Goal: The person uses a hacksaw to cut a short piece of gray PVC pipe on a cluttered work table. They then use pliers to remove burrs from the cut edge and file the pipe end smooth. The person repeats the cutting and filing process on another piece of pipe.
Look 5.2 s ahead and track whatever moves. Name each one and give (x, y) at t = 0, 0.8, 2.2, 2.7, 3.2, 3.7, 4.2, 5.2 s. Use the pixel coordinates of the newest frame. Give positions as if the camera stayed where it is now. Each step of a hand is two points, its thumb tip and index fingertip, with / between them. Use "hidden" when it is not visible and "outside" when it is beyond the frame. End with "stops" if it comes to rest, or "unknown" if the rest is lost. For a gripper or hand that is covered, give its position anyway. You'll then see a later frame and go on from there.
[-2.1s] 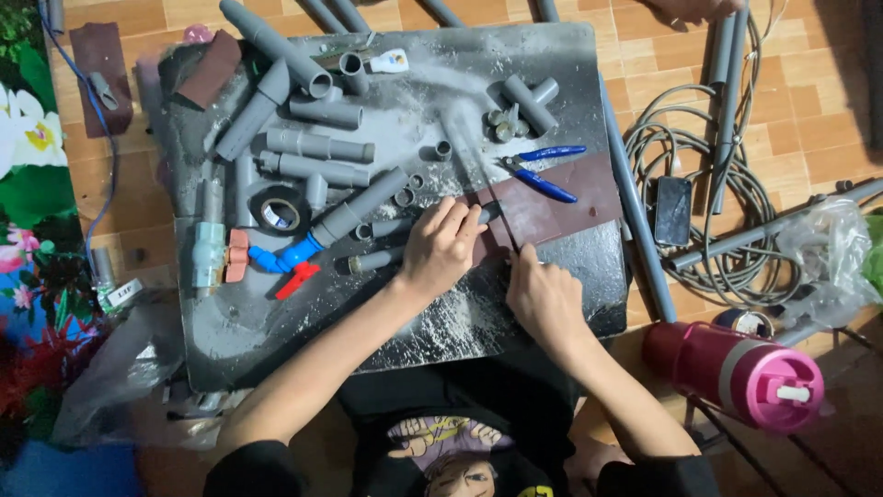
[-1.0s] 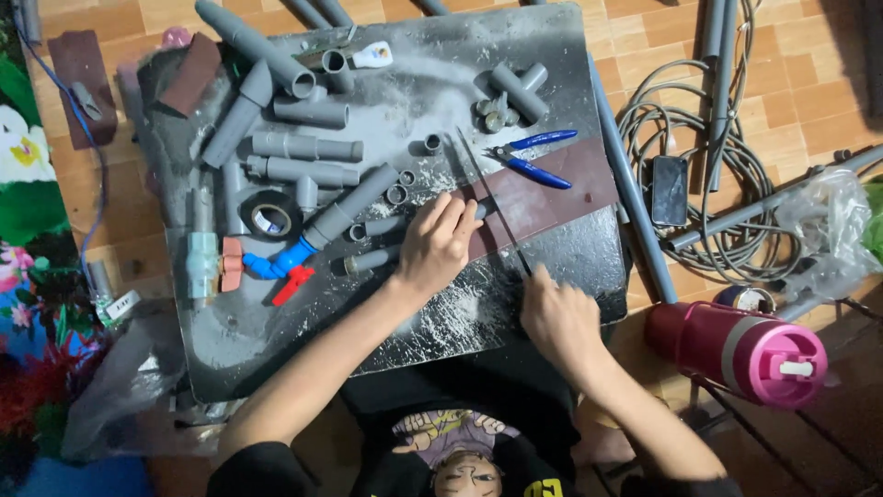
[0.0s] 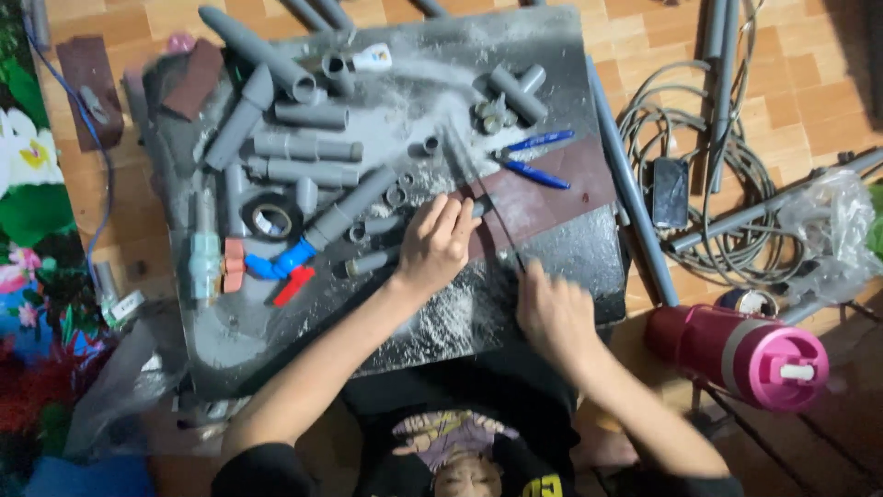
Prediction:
hacksaw blade: (494, 204) (488, 193) (491, 217) (475, 184) (471, 178) (481, 189) (476, 178) (486, 206)
right hand: (524, 277)/(538, 264) (509, 261)/(528, 275) (533, 291)/(503, 249) (516, 261)/(491, 220) (513, 252)/(488, 210) (518, 279)/(490, 228) (516, 263)/(493, 213) (526, 282)/(498, 232)

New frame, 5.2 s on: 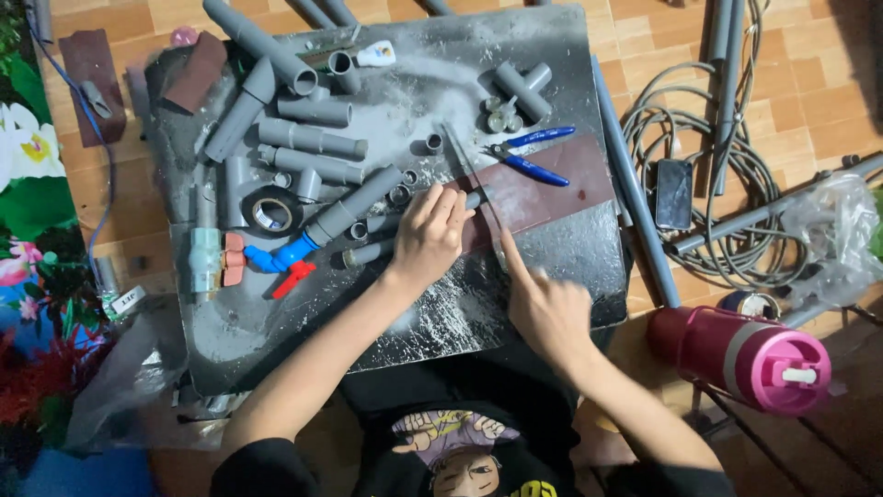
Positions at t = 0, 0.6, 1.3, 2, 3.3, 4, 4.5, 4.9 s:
hacksaw blade: (487, 202) (479, 181) (473, 174) (490, 216) (487, 217) (471, 176) (510, 142) (522, 192)
right hand: (527, 278)/(499, 228) (512, 256)/(491, 206) (516, 257)/(492, 210) (534, 302)/(508, 258) (525, 297)/(501, 256) (510, 256)/(491, 217) (536, 238)/(542, 184) (527, 243)/(533, 215)

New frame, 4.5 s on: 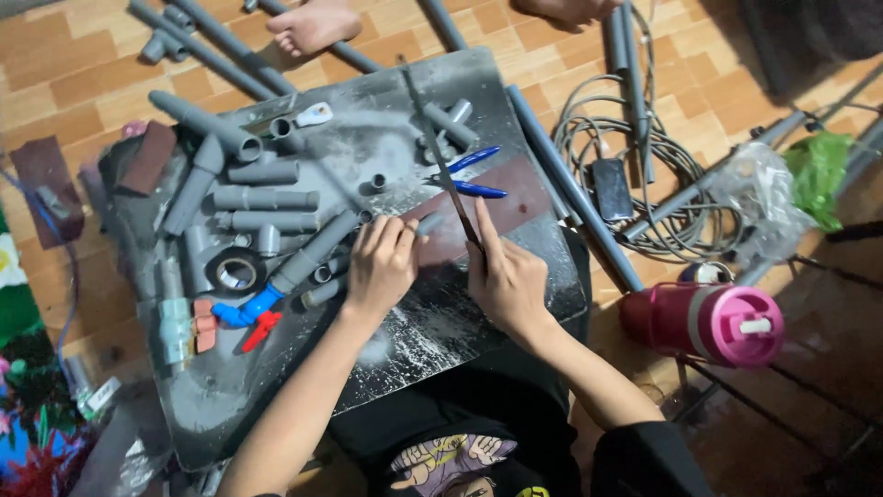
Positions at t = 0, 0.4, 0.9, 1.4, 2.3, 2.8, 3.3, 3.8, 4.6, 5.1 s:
hacksaw blade: (441, 163) (466, 206) (442, 209) (452, 225) (447, 240) (436, 231) (423, 218) (388, 190) (373, 189) (368, 188)
short gray PVC pipe piece: (414, 235) (417, 234) (410, 241) (414, 239) (410, 240) (410, 240) (393, 233) (373, 220) (379, 226) (377, 228)
left hand: (425, 230)/(413, 222) (430, 230)/(418, 218) (427, 232)/(418, 220) (427, 232)/(417, 220) (425, 234)/(413, 223) (423, 235)/(411, 224) (407, 225)/(394, 214) (387, 214)/(372, 201) (388, 221)/(375, 206) (389, 221)/(376, 205)
right hand: (482, 242)/(474, 193) (479, 250)/(479, 224) (479, 276)/(484, 255) (499, 293)/(482, 248) (500, 313)/(471, 274) (490, 297)/(460, 267) (465, 261)/(449, 226) (409, 215)/(393, 181) (413, 220)/(396, 188) (413, 222)/(395, 190)

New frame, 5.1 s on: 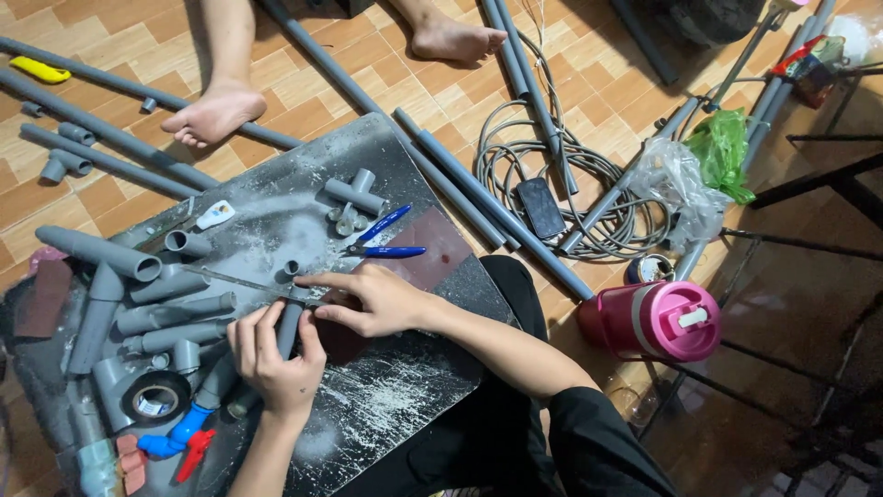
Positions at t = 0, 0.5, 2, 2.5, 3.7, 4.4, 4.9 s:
hacksaw blade: (269, 289) (270, 289) (300, 304) (290, 307) (293, 307) (276, 298) (276, 297)
short gray PVC pipe piece: (290, 324) (288, 323) (271, 329) (272, 326) (271, 327) (269, 327) (287, 322)
left hand: (302, 313)/(284, 302) (300, 307)/(287, 301) (284, 307)/(268, 300) (284, 310)/(268, 303) (287, 311)/(274, 305) (287, 312)/(271, 304) (301, 314)/(291, 307)
right hand: (324, 311)/(301, 282) (319, 311)/(296, 281) (313, 298)/(284, 278) (306, 315)/(276, 288) (310, 314)/(281, 278) (315, 312)/(289, 279) (309, 316)/(283, 280)

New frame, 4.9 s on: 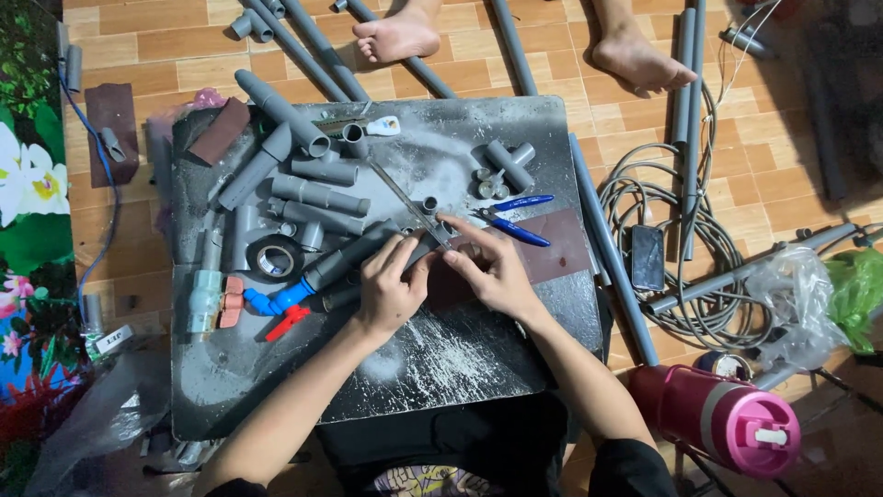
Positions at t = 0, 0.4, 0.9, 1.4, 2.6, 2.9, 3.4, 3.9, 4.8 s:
hacksaw blade: (428, 224) (428, 227) (470, 251) (477, 259) (482, 262) (474, 240) (485, 271) (478, 248) (483, 239)
short gray PVC pipe piece: (419, 250) (421, 252) (447, 271) (448, 269) (453, 263) (454, 264) (453, 266) (453, 266) (460, 270)
left hand: (434, 248)/(428, 238) (429, 247)/(426, 240) (469, 268)/(456, 256) (471, 265)/(462, 246) (468, 262)/(461, 250) (466, 261)/(460, 249) (463, 263)/(466, 249) (469, 263)/(465, 251) (475, 268)/(472, 256)
right hand: (448, 253)/(440, 211) (447, 259)/(439, 217) (498, 325)/(503, 272) (502, 339)/(490, 295) (507, 345)/(491, 300) (503, 325)/(487, 279) (517, 357)/(508, 310) (501, 313)/(490, 269) (506, 323)/(494, 282)

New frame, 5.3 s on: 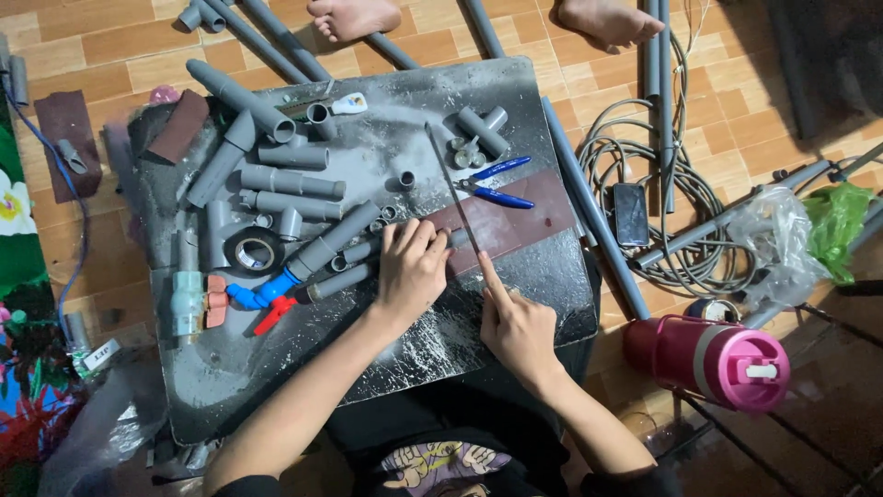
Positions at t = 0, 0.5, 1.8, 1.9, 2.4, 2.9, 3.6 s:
hacksaw blade: (457, 200) (465, 228) (457, 223) (457, 226) (460, 227) (461, 227) (510, 222)
left hand: (452, 243)/(446, 232) (455, 239)/(443, 227) (451, 236)/(439, 223) (449, 236)/(437, 225) (450, 237)/(439, 228) (447, 238)/(438, 226) (439, 236)/(434, 211)
right hand: (494, 292)/(478, 249) (506, 313)/(485, 272) (495, 303)/(474, 266) (496, 303)/(474, 266) (502, 303)/(477, 274) (504, 304)/(483, 273) (542, 278)/(538, 246)

